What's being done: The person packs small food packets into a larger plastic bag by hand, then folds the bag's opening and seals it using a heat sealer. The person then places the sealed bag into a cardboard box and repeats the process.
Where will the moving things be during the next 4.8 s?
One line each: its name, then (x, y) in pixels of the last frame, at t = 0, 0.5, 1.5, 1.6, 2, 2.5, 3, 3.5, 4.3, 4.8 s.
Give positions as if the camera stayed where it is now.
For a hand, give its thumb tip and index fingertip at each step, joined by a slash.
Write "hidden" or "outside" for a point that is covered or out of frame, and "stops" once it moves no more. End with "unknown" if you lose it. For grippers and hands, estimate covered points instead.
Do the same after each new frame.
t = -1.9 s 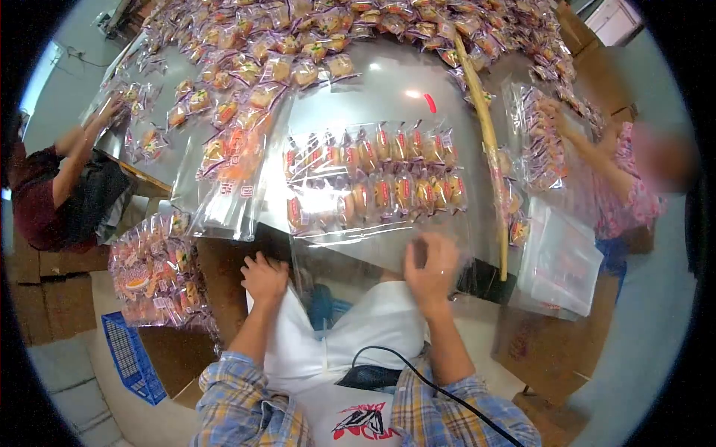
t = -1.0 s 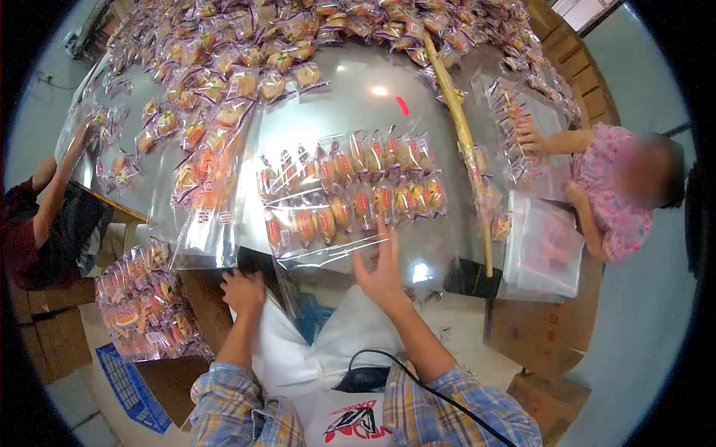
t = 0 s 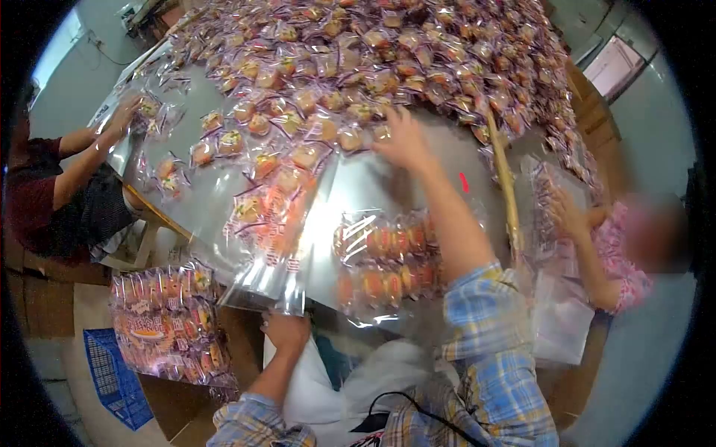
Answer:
clear plastic bag with rows of snack packets: (394, 272) (394, 272) (403, 248) (400, 245) (402, 244) (402, 242) (402, 241) (401, 238) (399, 234) (398, 231)
small purple-edged cake packet: (381, 133) (382, 126) (449, 352) (447, 348) (445, 333) (440, 326) (453, 307) (441, 288) (437, 275) (437, 270)
left hand: (304, 317)/(284, 306) (303, 310)/(281, 300) (432, 342)/(443, 319) (432, 321)/(445, 297) (435, 306)/(438, 291) (427, 295)/(420, 281) (425, 297)/(421, 283) (418, 294)/(418, 282) (417, 289)/(411, 276) (429, 295)/(426, 273)
right hand: (370, 146)/(385, 105) (375, 141)/(386, 105) (448, 367)/(464, 342) (444, 366)/(459, 338) (439, 346)/(459, 319) (432, 334)/(456, 313) (441, 320)/(469, 293) (429, 297)/(449, 284) (426, 294)/(433, 270) (438, 288)/(451, 264)

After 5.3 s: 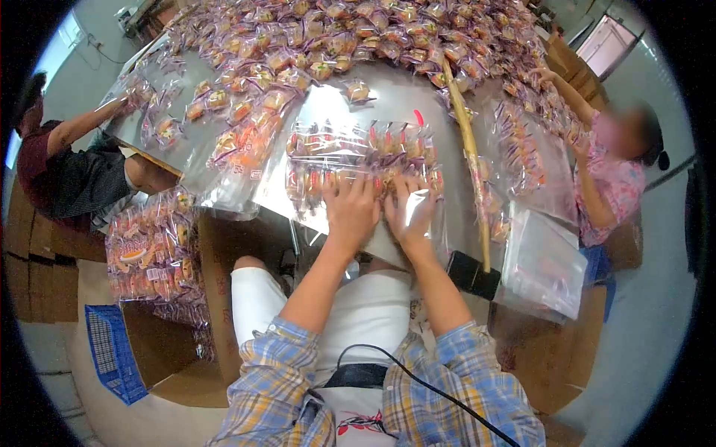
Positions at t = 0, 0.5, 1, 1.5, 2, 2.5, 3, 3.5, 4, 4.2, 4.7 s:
left hand: (377, 200)/(371, 177) (372, 197)/(376, 178) (378, 193)/(381, 170) (389, 188)/(393, 168) (390, 199)/(393, 169) (407, 207)/(416, 179) (401, 194)/(409, 178) (401, 215)/(413, 193) (324, 302)/(332, 295) (286, 322)/(292, 319) (273, 328)/(271, 319)
right hand: (391, 198)/(397, 175) (391, 197)/(394, 176) (400, 202)/(398, 174) (409, 188)/(408, 165) (404, 184)/(411, 165) (390, 246)/(399, 225) (385, 246)/(397, 228) (385, 255)/(397, 229) (394, 229)/(401, 205) (387, 225)/(394, 204) (385, 219)/(387, 195)

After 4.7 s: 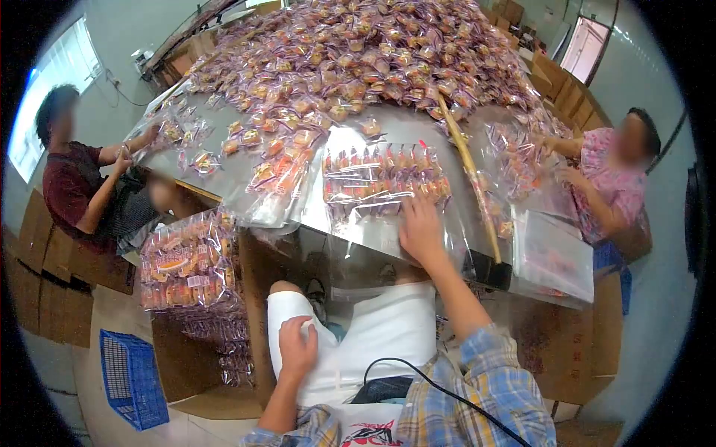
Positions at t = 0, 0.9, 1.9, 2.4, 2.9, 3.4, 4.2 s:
clear plastic bag with rows of snack packets: (385, 188) (357, 183) (357, 183) (357, 183) (357, 183) (357, 183) (390, 191)
bunch of purple-edged cake packets: hidden (364, 129) (312, 131) (323, 116) (403, 113) (462, 241) (408, 277)
left hand: (312, 329)/(310, 320) (304, 273)/(286, 269) (297, 269)/(282, 268) (296, 269)/(283, 268) (301, 271)/(287, 269) (350, 253)/(328, 234) (359, 243)/(363, 228)
right hand: (406, 225)/(406, 204) (359, 136)/(359, 118) (305, 141)/(304, 113) (319, 127)/(320, 115) (407, 109)/(409, 99) (490, 245)/(473, 225) (427, 309)/(408, 293)

